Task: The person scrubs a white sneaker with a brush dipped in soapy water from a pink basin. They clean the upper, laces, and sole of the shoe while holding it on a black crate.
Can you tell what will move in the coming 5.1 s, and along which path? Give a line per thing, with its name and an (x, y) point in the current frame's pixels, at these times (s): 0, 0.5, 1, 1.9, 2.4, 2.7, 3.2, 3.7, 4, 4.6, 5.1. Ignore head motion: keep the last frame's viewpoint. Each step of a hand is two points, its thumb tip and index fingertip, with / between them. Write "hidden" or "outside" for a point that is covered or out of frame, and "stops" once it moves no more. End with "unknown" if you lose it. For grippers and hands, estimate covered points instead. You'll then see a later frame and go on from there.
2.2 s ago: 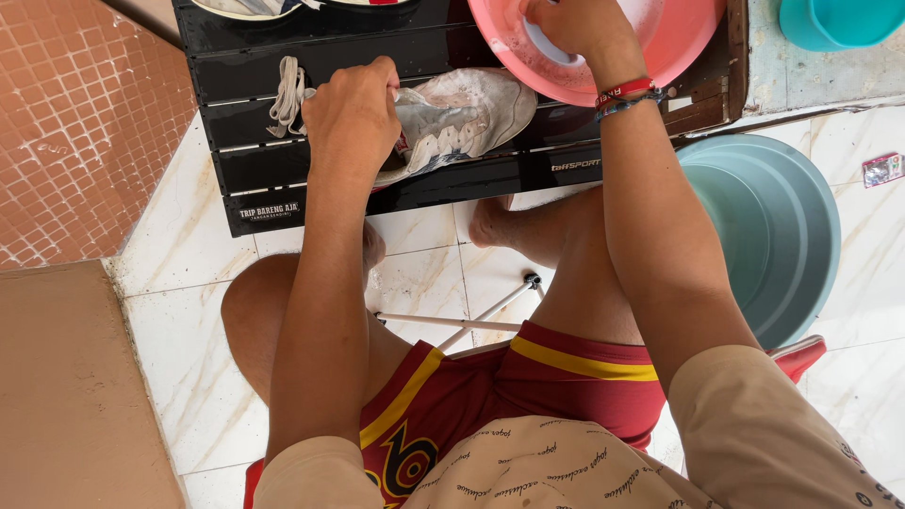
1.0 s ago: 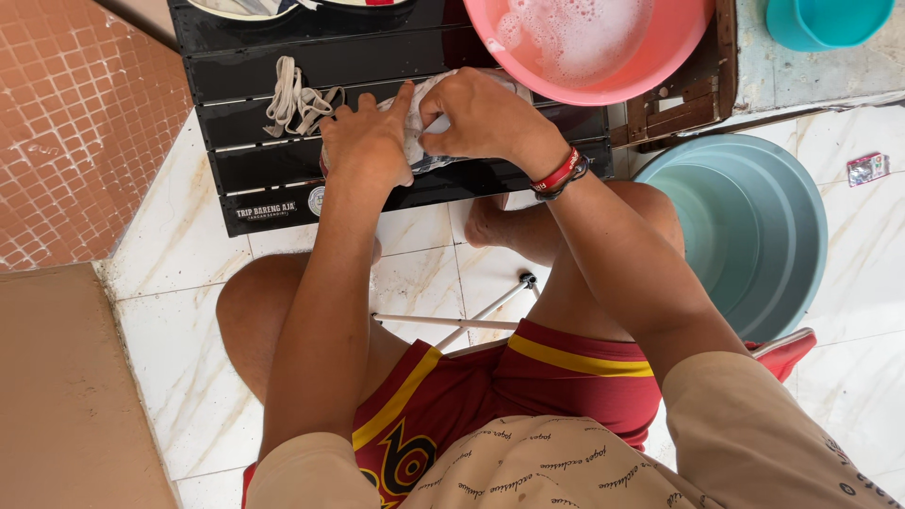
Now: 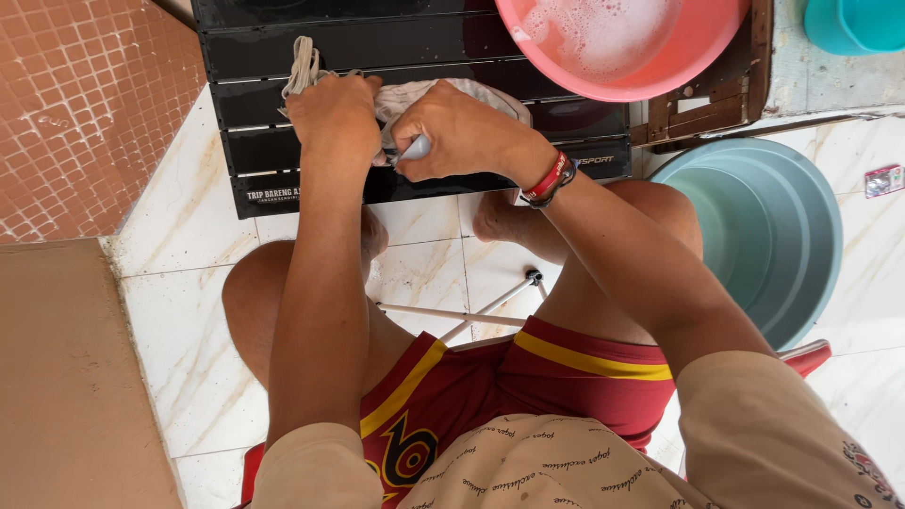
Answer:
pale blue scrub brush: (413, 146) (425, 106) (404, 129) (405, 112) (391, 139) (399, 120) (381, 161) (385, 147) (381, 174) (410, 101) (385, 153)
left hand: (378, 169)/(376, 95) (368, 156)/(351, 88) (348, 163)/(357, 73) (343, 156)/(357, 81) (336, 147)/(358, 83) (338, 152)/(360, 84) stops
right hand: (406, 157)/(424, 155) (409, 119)/(429, 114) (387, 141)/(407, 137) (388, 128)/(403, 123) (381, 155)/(388, 146) (386, 126)/(400, 126) (371, 163)/(382, 154) (371, 155)/(381, 154) (372, 169)/(383, 165) (391, 121)/(404, 112) (377, 158)/(385, 149)

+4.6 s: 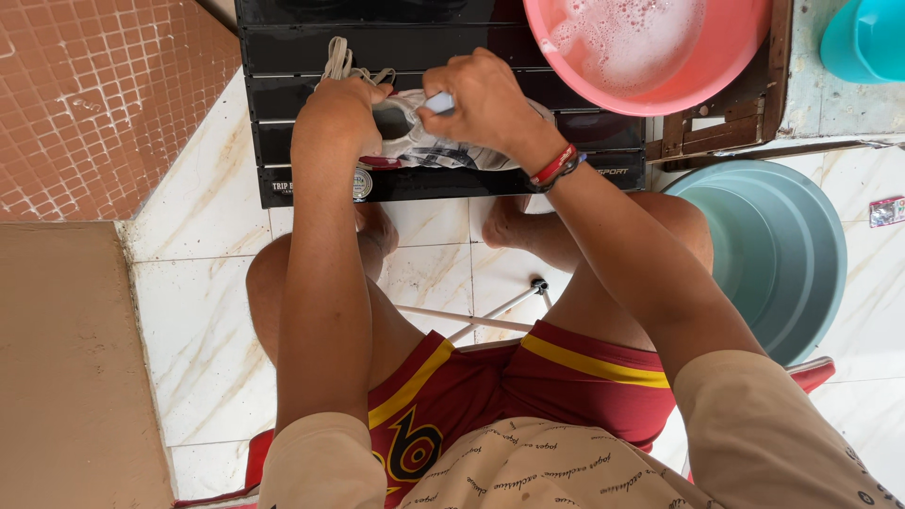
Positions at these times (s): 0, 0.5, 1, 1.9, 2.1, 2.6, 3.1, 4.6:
pale blue scrub brush: (440, 102) (412, 150) (406, 160) (440, 97) (408, 170) (415, 166) (443, 109) (413, 188)
right hand: (420, 119)/(433, 112) (403, 154)/(413, 146) (398, 153)/(409, 149) (422, 118)/(434, 116) (406, 168)/(414, 163) (407, 173)/(421, 168) (426, 131)/(440, 124) (412, 190)/(422, 189)

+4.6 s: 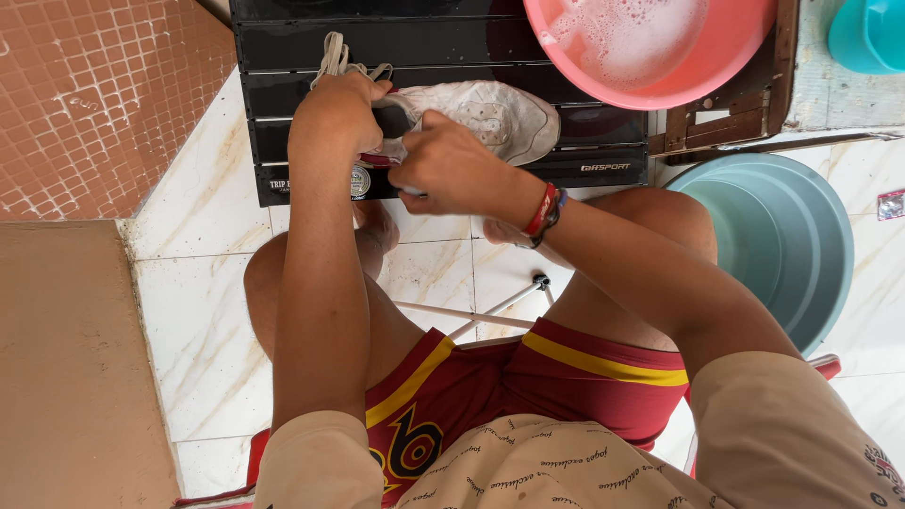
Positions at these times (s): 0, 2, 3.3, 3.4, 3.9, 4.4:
pale blue scrub brush: (410, 187) (610, 20) (445, 121) (442, 120) (476, 153) (467, 151)
left hand: (359, 144)/(389, 84) (432, 138)/(397, 84) (398, 123)/(419, 85) (399, 119)/(418, 81) (430, 133)/(421, 73) (430, 132)/(424, 79)
right hand: (409, 189)/(419, 187) (524, 21)/(551, 42) (431, 132)/(448, 132) (426, 131)/(456, 128) (475, 174)/(502, 165) (463, 173)/(483, 173)

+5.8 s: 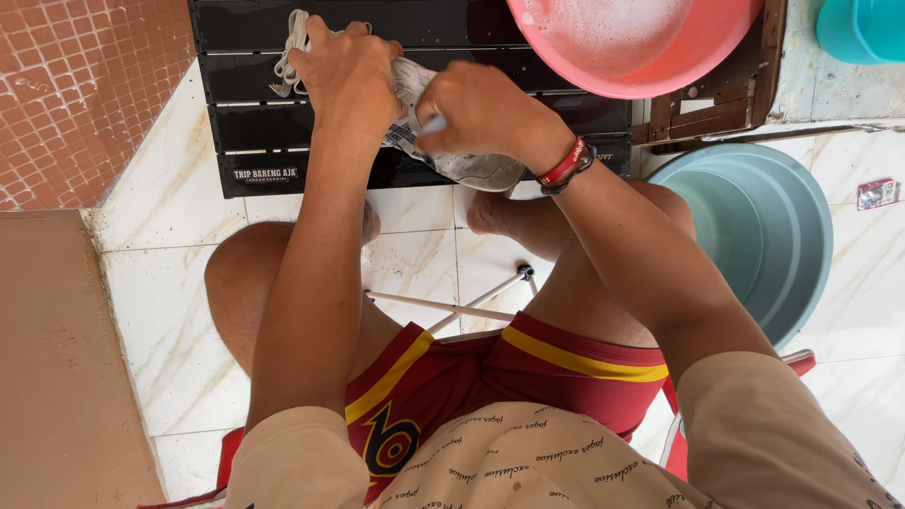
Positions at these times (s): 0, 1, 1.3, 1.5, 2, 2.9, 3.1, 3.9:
white sneaker: (417, 116) (420, 111) (417, 112) (415, 100) (421, 101) (424, 85) stops
pale blue scrub brush: (431, 124) (439, 143) (435, 107) (435, 106) (430, 91) (432, 97) (428, 119) (413, 138)
left hand: (403, 116)/(401, 60) (406, 114)/(400, 51) (405, 115)/(396, 55) (395, 108)/(375, 65) (406, 112)/(377, 63) (416, 100)/(364, 83) (400, 110)/(370, 92) (412, 103)/(378, 62)
right hand: (422, 144)/(433, 135) (437, 165)/(453, 163) (420, 125)/(433, 108) (421, 129)/(428, 111) (414, 93)/(436, 102) (420, 107)/(437, 99) (419, 135)/(435, 130) (407, 152)/(422, 147)

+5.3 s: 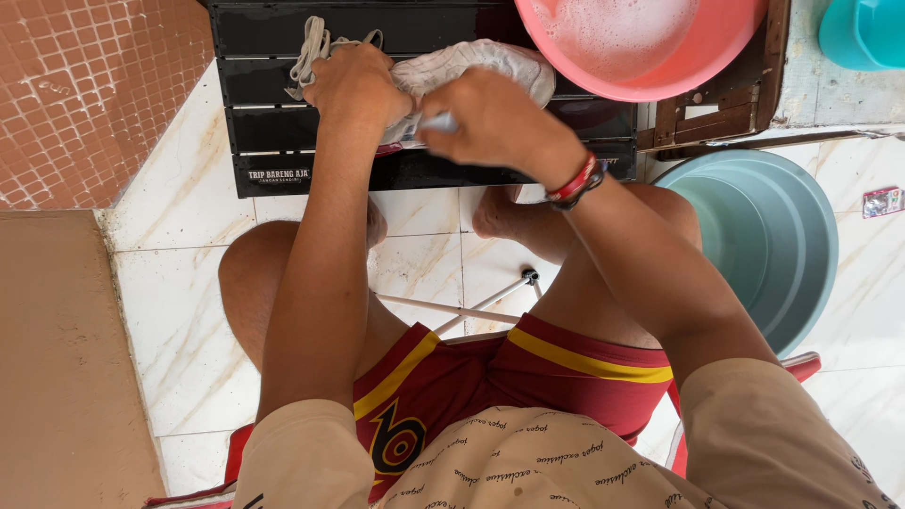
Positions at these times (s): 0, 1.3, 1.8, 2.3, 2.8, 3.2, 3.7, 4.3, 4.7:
pale blue scrub brush: (438, 122) (423, 133) (428, 138) (420, 142) (412, 143) (470, 126) (451, 71) (418, 80) (426, 68)
left hand: (425, 110)/(389, 76) (424, 109)/(387, 86) (428, 108)/(387, 88) (427, 108)/(387, 92) (416, 108)/(388, 95) (426, 112)/(386, 90) (401, 160)/(386, 60) (402, 164)/(367, 92) (427, 105)/(371, 86)
right hand: (422, 132)/(435, 136) (409, 136)/(413, 128) (420, 144)/(441, 164) (414, 132)/(423, 164) (402, 131)/(418, 166) (449, 98)/(471, 135) (430, 65)/(470, 93) (405, 75)/(436, 91) (413, 68)/(446, 72)

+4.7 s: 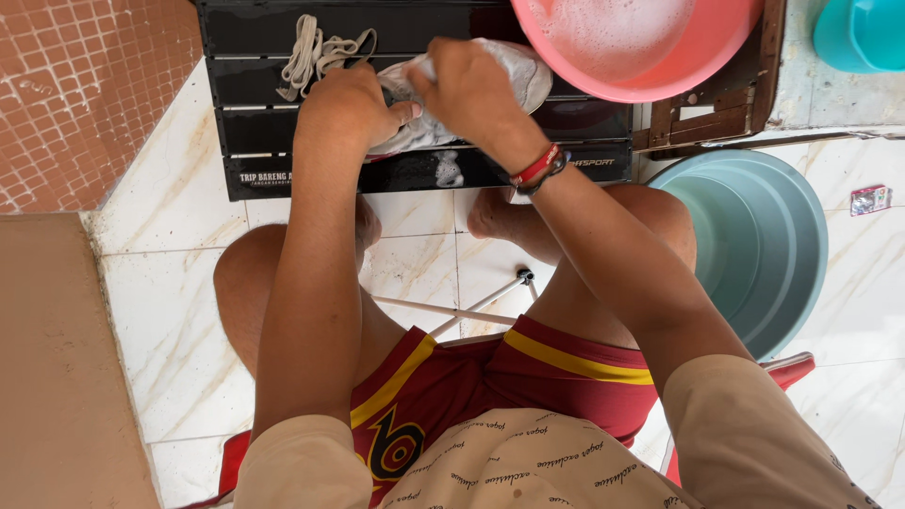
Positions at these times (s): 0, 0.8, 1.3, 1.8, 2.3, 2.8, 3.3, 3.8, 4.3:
white sneaker: (438, 99) (440, 113) (438, 120) (437, 116) (437, 114) (438, 114) (440, 108) stops
pale blue scrub brush: (421, 71) (422, 80) (431, 93) (432, 104) (436, 94) (425, 99) (428, 96) (449, 105) (438, 96)
left hand: (422, 109)/(366, 89) (415, 150)/(374, 78) (411, 148)/(382, 85) (412, 147)/(377, 77) (424, 143)/(403, 71) (415, 154)/(400, 51) (374, 96)/(397, 68) (371, 97)/(389, 75) (434, 136)/(395, 62)
right hand: (408, 71)/(441, 76) (423, 95)/(435, 83) (433, 114)/(436, 112) (430, 125)/(440, 109) (437, 115)/(440, 107) (428, 120)/(427, 108) (421, 122)/(429, 109) (441, 134)/(446, 122) (437, 111)/(446, 92)

